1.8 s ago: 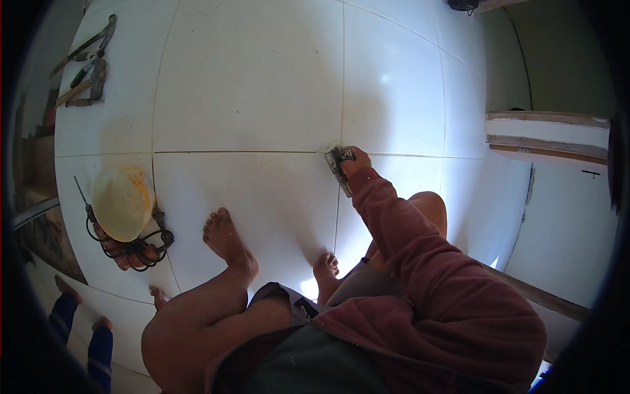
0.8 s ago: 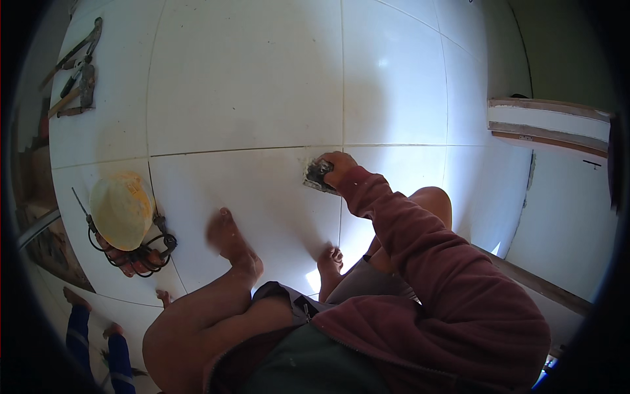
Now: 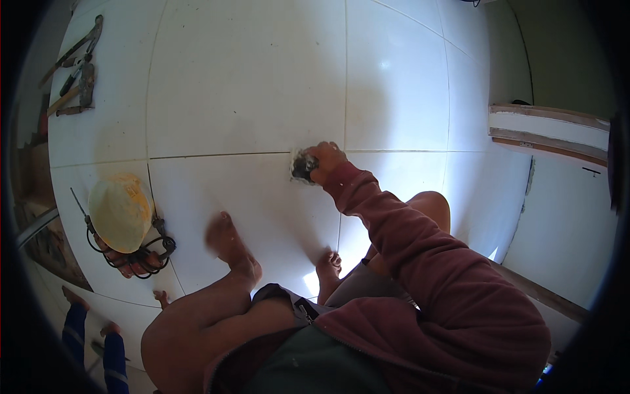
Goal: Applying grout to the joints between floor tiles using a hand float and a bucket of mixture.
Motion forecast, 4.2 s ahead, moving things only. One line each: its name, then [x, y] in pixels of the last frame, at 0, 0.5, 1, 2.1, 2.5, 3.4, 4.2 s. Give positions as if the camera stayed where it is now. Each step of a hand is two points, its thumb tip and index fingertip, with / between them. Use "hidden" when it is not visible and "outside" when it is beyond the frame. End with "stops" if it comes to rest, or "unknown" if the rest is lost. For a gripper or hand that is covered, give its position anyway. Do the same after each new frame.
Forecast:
grout-stained black hand float: [303, 165] [305, 160] [293, 165] [265, 232] [274, 220] [266, 220] [227, 188]
yellow plastic grout bucket: [120, 212] [120, 212] [120, 212] [120, 212] [130, 199] [160, 173] [175, 179]
left hand: [332, 250]/[329, 256] [335, 249]/[332, 258] [334, 249]/[331, 257] [122, 260]/[130, 256] [131, 235]/[124, 224] [131, 187]/[130, 183] [130, 167]/[136, 159]
right hand: [313, 173]/[304, 157] [316, 159]/[313, 144] [301, 170]/[295, 155] [274, 232]/[256, 221] [281, 221]/[263, 206] [276, 219]/[251, 205] [238, 195]/[222, 188]

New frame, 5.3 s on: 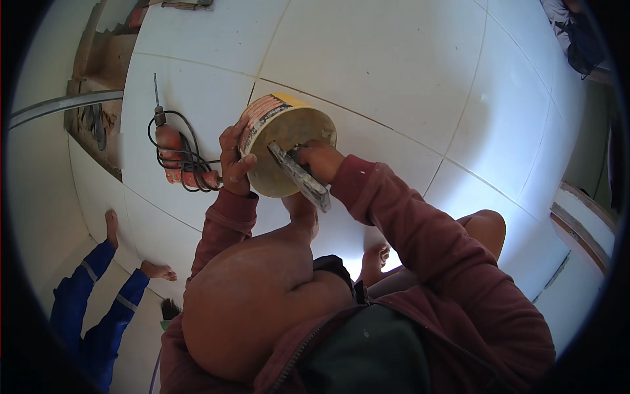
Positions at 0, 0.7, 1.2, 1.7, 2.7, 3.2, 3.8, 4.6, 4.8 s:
grout-stained black hand float: [298, 175] [297, 185] [388, 154] [376, 154] [360, 143] [386, 148] [344, 136] [337, 129] [335, 127]
yellow plastic grout bucket: [287, 145] [290, 144] [245, 151] [246, 152] [248, 150] [247, 157] [244, 162] stops
left hand: [249, 160]/[246, 118] [254, 167]/[246, 123] [216, 158]/[203, 126] [218, 155]/[205, 125] [219, 155]/[205, 124] [213, 164]/[204, 132] [218, 174]/[204, 140] stops
right hand: [300, 167]/[296, 161] [295, 170]/[286, 170] [395, 157]/[387, 137] [384, 155]/[381, 143] [370, 148]/[367, 134] [390, 144]/[395, 134] [356, 138]/[356, 125] [351, 128]/[359, 116] [344, 130]/[346, 117]

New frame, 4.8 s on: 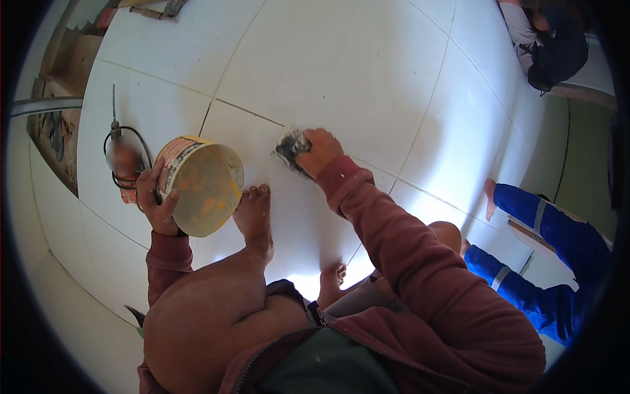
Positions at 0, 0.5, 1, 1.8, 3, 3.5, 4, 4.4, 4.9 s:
grout-stained black hand float: [292, 150] [304, 176] [276, 145] [257, 158] [264, 148] [307, 137] [305, 139] [283, 110] [352, 174]
left hand: [174, 193]/[160, 159] [178, 194]/[163, 161] [173, 199]/[159, 164] [178, 196]/[163, 163] [175, 205]/[158, 174] [173, 188]/[158, 162] [180, 183]/[161, 161] [176, 175]/[162, 153] [189, 194]/[166, 170]
right hand: [302, 153]/[304, 139] [309, 180]/[309, 163] [285, 155]/[283, 142] [270, 147]/[274, 135] [270, 146]/[267, 140] [315, 130]/[303, 129] [313, 149]/[302, 135] [292, 105]/[280, 98] [361, 172]/[342, 167]

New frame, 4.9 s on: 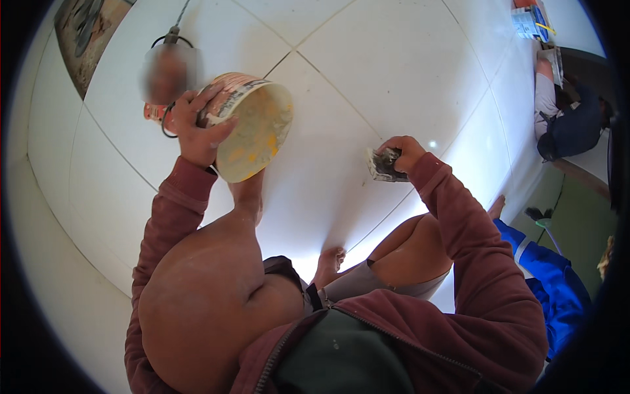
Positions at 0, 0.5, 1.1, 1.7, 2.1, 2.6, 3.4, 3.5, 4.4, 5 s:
grout-stained black hand float: [385, 164] [338, 174] [251, 153] [248, 162] [268, 168] [273, 184] [315, 93] [321, 90] [304, 83] [311, 63]
yellow plastic grout bucket: [247, 125] [244, 126] [248, 128] [249, 130] [244, 131] [247, 129] [235, 138] stops
left hand: [237, 123]/[220, 91] [231, 119]/[218, 92] [225, 127]/[214, 94] [226, 134]/[218, 98] [212, 138]/[209, 101] [226, 140]/[210, 102] [222, 151]/[205, 115] [221, 152]/[204, 116] [227, 153]/[207, 115] [227, 155]/[207, 118]
right hand: [392, 165]/[378, 156] [347, 178]/[330, 167] [246, 140]/[246, 142] [246, 142]/[242, 139] [269, 147]/[260, 145] [272, 168]/[263, 170] [328, 90]/[327, 78] [325, 95]/[322, 86] [314, 85]/[313, 66] [320, 63]/[312, 52]

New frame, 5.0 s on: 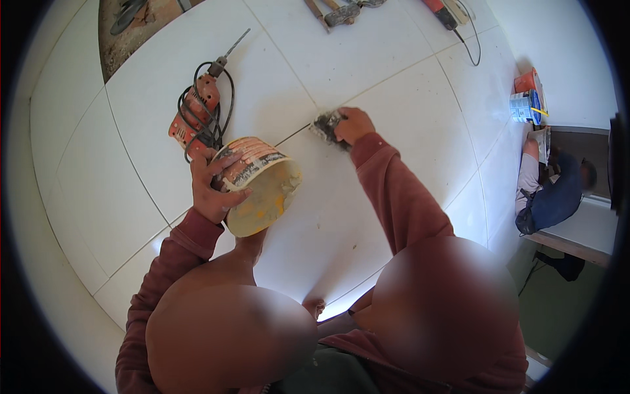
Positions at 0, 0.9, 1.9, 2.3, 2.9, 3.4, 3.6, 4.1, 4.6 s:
grout-stained black hand float: [331, 129] [308, 203] [265, 206] [312, 220] [305, 145] [320, 141] [320, 140] [320, 129] [325, 130]
yellow plastic grout bucket: [257, 185] [262, 179] [265, 179] [263, 181] [162, 188] [157, 177] stops
left hand: [247, 197]/[236, 158] [257, 180]/[244, 145] [266, 180]/[250, 150] [253, 178]/[239, 147] [120, 187]/[122, 168] [119, 184]/[118, 175] stops
right hand: [340, 132]/[333, 118] [325, 208]/[302, 195] [264, 185]/[273, 183] [325, 212]/[313, 212] [317, 139]/[308, 128] [328, 135]/[320, 128] [330, 132]/[322, 123] [332, 125]/[323, 117] [335, 124]/[330, 118]

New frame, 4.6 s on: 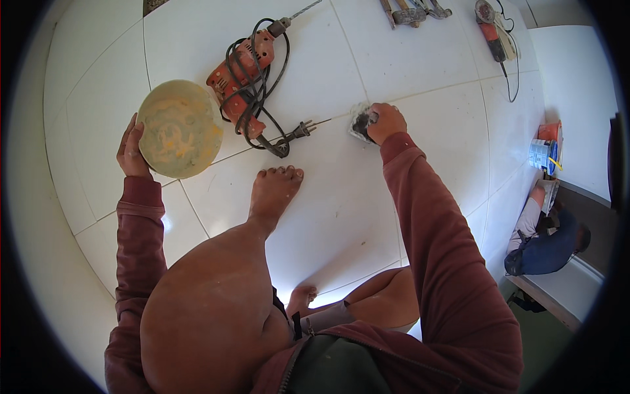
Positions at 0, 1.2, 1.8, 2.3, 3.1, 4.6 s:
grout-stained black hand float: [363, 124] [376, 116] [334, 140] [345, 122] [356, 233] [368, 262]
yellow plastic grout bucket: [179, 129] [178, 130] [179, 133] [179, 130] [195, 150] [319, 210]
left hand: [136, 125]/[136, 117] [135, 126]/[136, 117] [136, 126]/[137, 117] [138, 124]/[136, 116] [145, 156]/[160, 142] [297, 189]/[306, 166]
right hand: [375, 121]/[370, 114] [383, 115]/[377, 103] [344, 143]/[337, 135] [357, 121]/[350, 109] [361, 231]/[351, 214] [380, 261]/[373, 249]

